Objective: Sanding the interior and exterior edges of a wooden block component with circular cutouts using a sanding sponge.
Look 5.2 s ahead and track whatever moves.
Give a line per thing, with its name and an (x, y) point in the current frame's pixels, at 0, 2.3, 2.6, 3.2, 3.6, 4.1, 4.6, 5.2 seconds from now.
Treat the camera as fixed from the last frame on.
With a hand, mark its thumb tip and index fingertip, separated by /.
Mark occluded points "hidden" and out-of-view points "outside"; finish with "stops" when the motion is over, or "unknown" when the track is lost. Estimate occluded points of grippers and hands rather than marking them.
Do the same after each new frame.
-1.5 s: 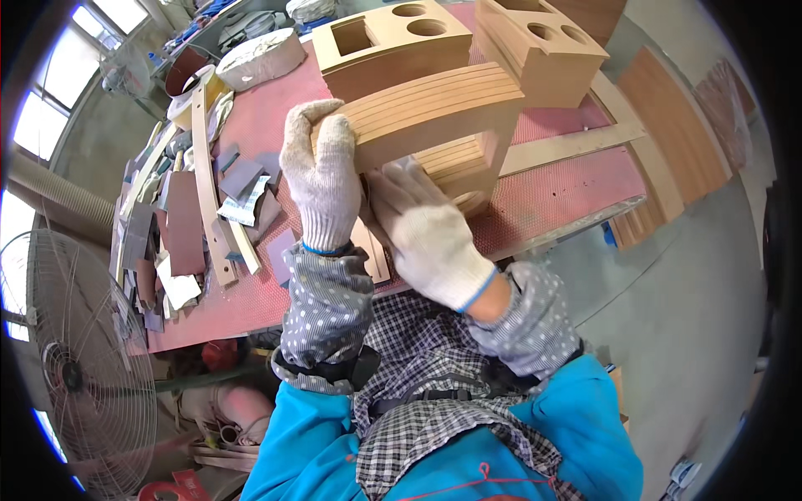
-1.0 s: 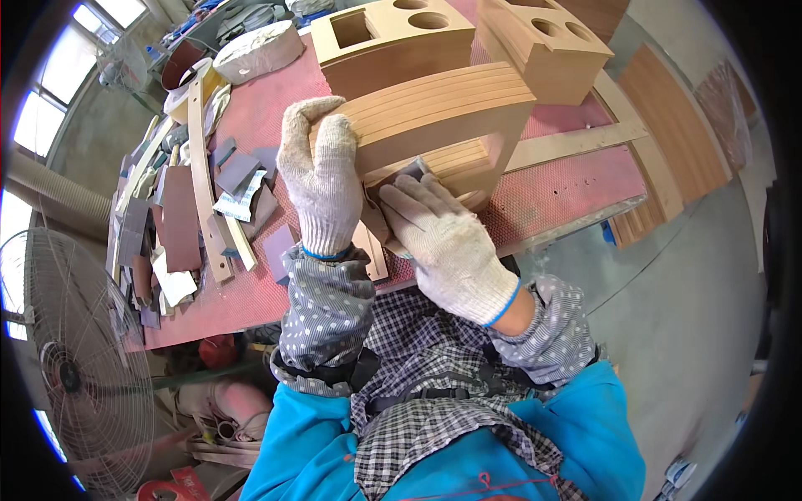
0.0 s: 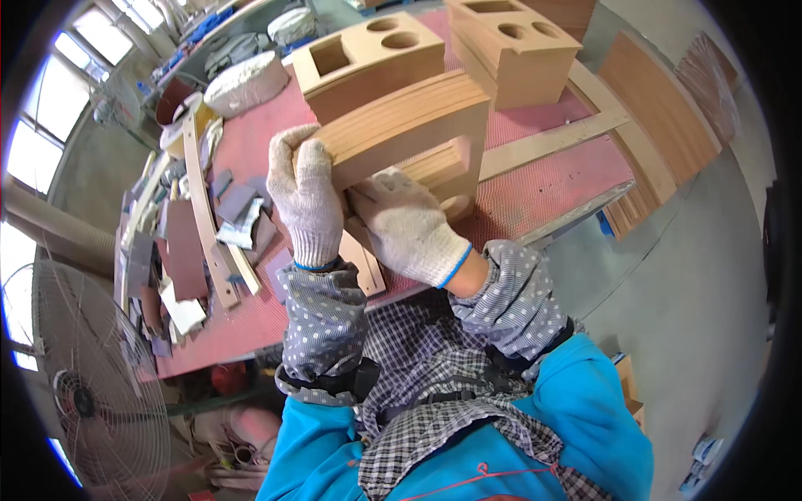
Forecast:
stack of wooden panels with cutouts: (407, 144) (371, 222) (371, 222) (371, 222) (371, 222) (371, 222) (378, 215) (409, 238)
folded piece of sandpaper: hidden (501, 195) (501, 195) (501, 195) (501, 195) (505, 184) (506, 160) (510, 180)
white work glove with blue cuff: hidden hidden hidden (406, 295) (247, 266) (233, 255) stops
left hand: (315, 147)/(318, 133) (461, 278)/(462, 280) (415, 260)/(428, 269) (364, 248)/(385, 254) (193, 259)/(212, 261) (399, 287)/(365, 252) (395, 291)/(382, 272) (408, 322)/(400, 300)
right hand: (359, 221)/(360, 200) (456, 267)/(462, 229) (426, 275)/(430, 240) (412, 319)/(399, 289) (502, 249)/(505, 221) (500, 209)/(512, 183) (489, 187)/(498, 170) (496, 243)/(479, 238)

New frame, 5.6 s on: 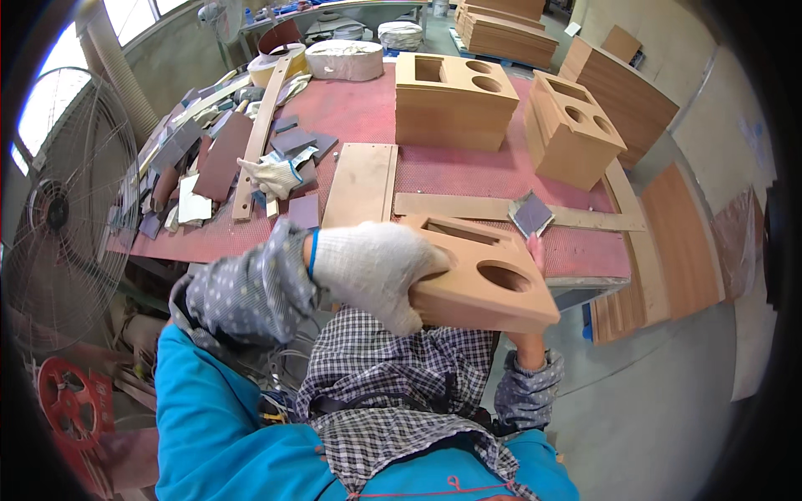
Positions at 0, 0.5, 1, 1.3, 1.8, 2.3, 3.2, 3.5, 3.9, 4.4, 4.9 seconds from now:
stack of wooden panels with cutouts: (474, 269) (478, 176) (482, 175) (474, 176) (478, 171) (459, 170) (471, 170) (476, 170) (475, 170) (470, 166) (468, 173)
folded piece of sandpaper: (531, 214) (531, 214) (531, 214) (531, 214) (531, 214) (546, 242) (537, 234) stops
left hand: (409, 315)/(431, 276) (454, 135)/(444, 114) (447, 104)/(450, 113) (422, 114)/(425, 121) (412, 119)/(415, 116) (398, 123)/(408, 111) (411, 109)/(418, 107) (411, 109)/(414, 108) (420, 101)/(418, 103) (416, 102)/(413, 104) (412, 108)/(410, 110)
right hand: (491, 285)/(519, 244) (511, 196)/(515, 190) (537, 217)/(522, 206) (523, 216)/(513, 205) (530, 223)/(520, 216) (533, 255)/(563, 242) (495, 221)/(488, 219) (501, 225)/(491, 224) (508, 223)/(492, 215) (506, 220)/(492, 210) (505, 223)/(488, 216)

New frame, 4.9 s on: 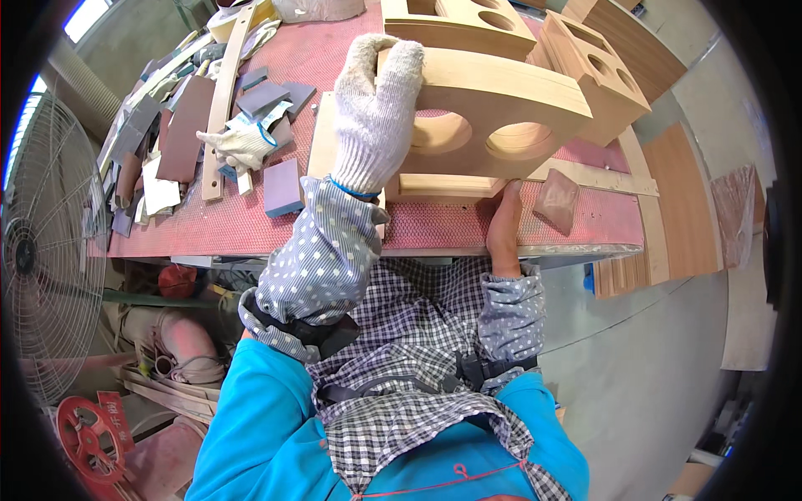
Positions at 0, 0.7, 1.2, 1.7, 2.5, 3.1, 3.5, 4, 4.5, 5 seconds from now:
left hand: (411, 50)/(405, 51) (409, 47)/(403, 49) (409, 51)/(407, 54) (407, 50)/(411, 57) (411, 49)/(405, 54) (407, 45)/(400, 49) (410, 46)/(404, 50) (411, 55)/(404, 52) (412, 46)/(408, 43) (450, 63)/(420, 42)
right hand: (516, 181)/(494, 170) (465, 222)/(491, 191) (406, 219)/(430, 185) (433, 205)/(454, 178) (502, 184)/(525, 141) (493, 184)/(510, 133) (426, 203)/(447, 143) (359, 185)/(389, 112) (408, 178)/(438, 119) (396, 176)/(418, 107)

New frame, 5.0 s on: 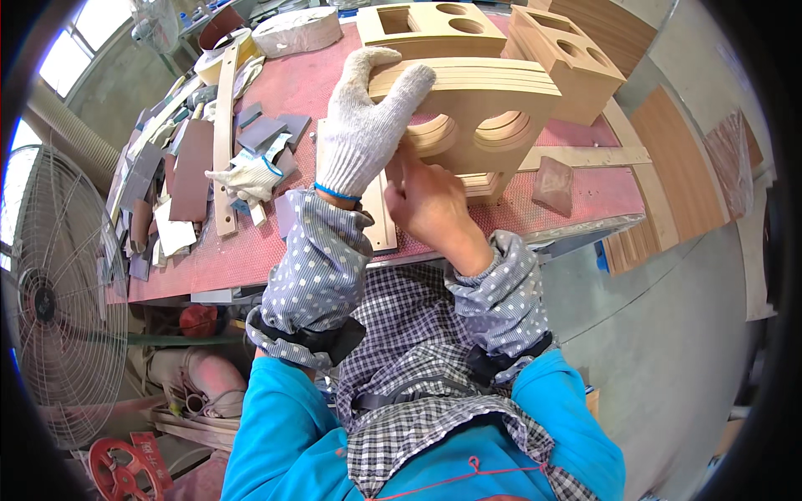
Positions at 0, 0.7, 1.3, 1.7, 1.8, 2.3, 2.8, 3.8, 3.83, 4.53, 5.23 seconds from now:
left hand: (427, 76)/(398, 61) (444, 77)/(411, 63) (443, 66)/(421, 55) (445, 68)/(428, 56) (446, 70)/(423, 59) (456, 79)/(424, 63) (461, 84)/(421, 66) (461, 85)/(427, 72) (457, 84)/(422, 67) (429, 95)/(399, 72) (404, 111)/(389, 81)
right hand: (398, 187)/(407, 121) (469, 176)/(449, 122) (425, 193)/(426, 147) (457, 149)/(436, 115) (468, 178)/(465, 133) (511, 189)/(510, 131) (533, 171)/(521, 130) (492, 214)/(495, 168) (492, 214)/(494, 167) (401, 242)/(406, 194) (464, 172)/(486, 113)

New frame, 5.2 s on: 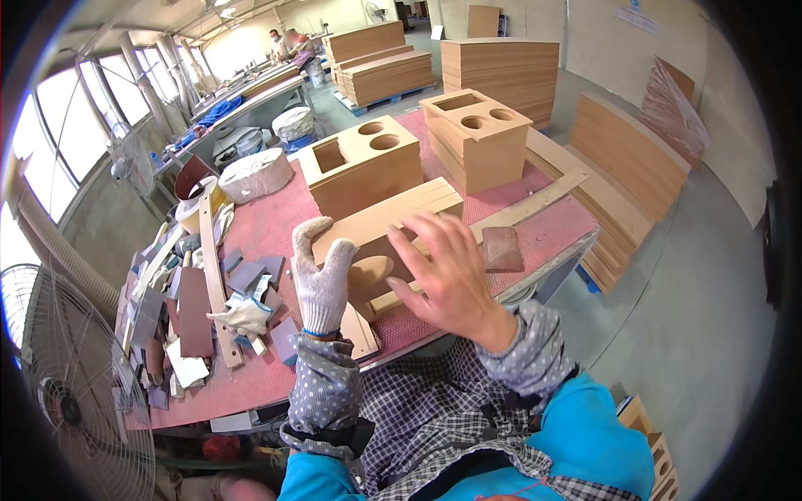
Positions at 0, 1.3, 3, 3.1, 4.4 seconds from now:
stack of wooden panels with cutouts: (382, 244) (475, 235) (368, 149) (368, 145) (352, 139)
left hand: (344, 244)/(327, 222) (448, 262)/(410, 230) (310, 147)/(306, 179) (309, 146)/(306, 175) (313, 196)/(304, 187)
right hand: (400, 277)/(397, 229) (484, 242)/(494, 220) (417, 118)/(422, 132) (415, 117)/(420, 131) (423, 153)/(427, 149)

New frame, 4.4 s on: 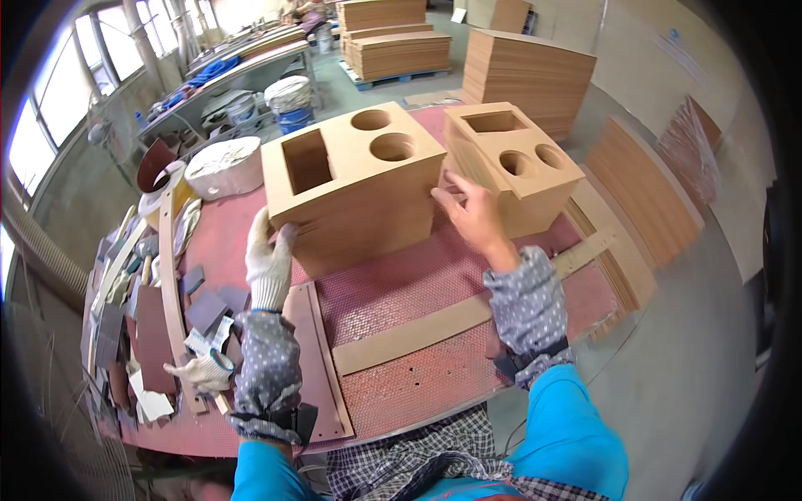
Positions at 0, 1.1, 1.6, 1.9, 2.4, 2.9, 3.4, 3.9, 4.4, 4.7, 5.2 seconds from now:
stack of wooden panels with cutouts: (514, 147) (515, 150) (515, 153) (520, 160) (518, 215) (454, 319) (444, 385) (456, 376) stops
folded piece of sandpaper: (510, 334) (510, 334) (510, 334) (510, 334) (510, 334) (510, 334) (512, 325) (539, 308) hidden hidden hidden
left hand: (291, 226)/(281, 209) (494, 172)/(490, 193) (493, 170)/(486, 194) (497, 172)/(490, 201) (508, 245)/(498, 254) (415, 390)/(382, 336) (390, 409)/(363, 370) (401, 417)/(376, 369) (406, 418)/(380, 372) (405, 426)/(380, 371) (404, 425)/(383, 370)
right hand: (446, 188)/(451, 178) (565, 173)/(583, 173) (567, 175)/(580, 173) (571, 182)/(581, 183) (571, 253)/(559, 247) (436, 364)/(430, 346) (491, 349)/(512, 326) (516, 323)/(545, 297) (523, 325)/(521, 293) (521, 328)/(518, 300) (520, 332)/(523, 299)

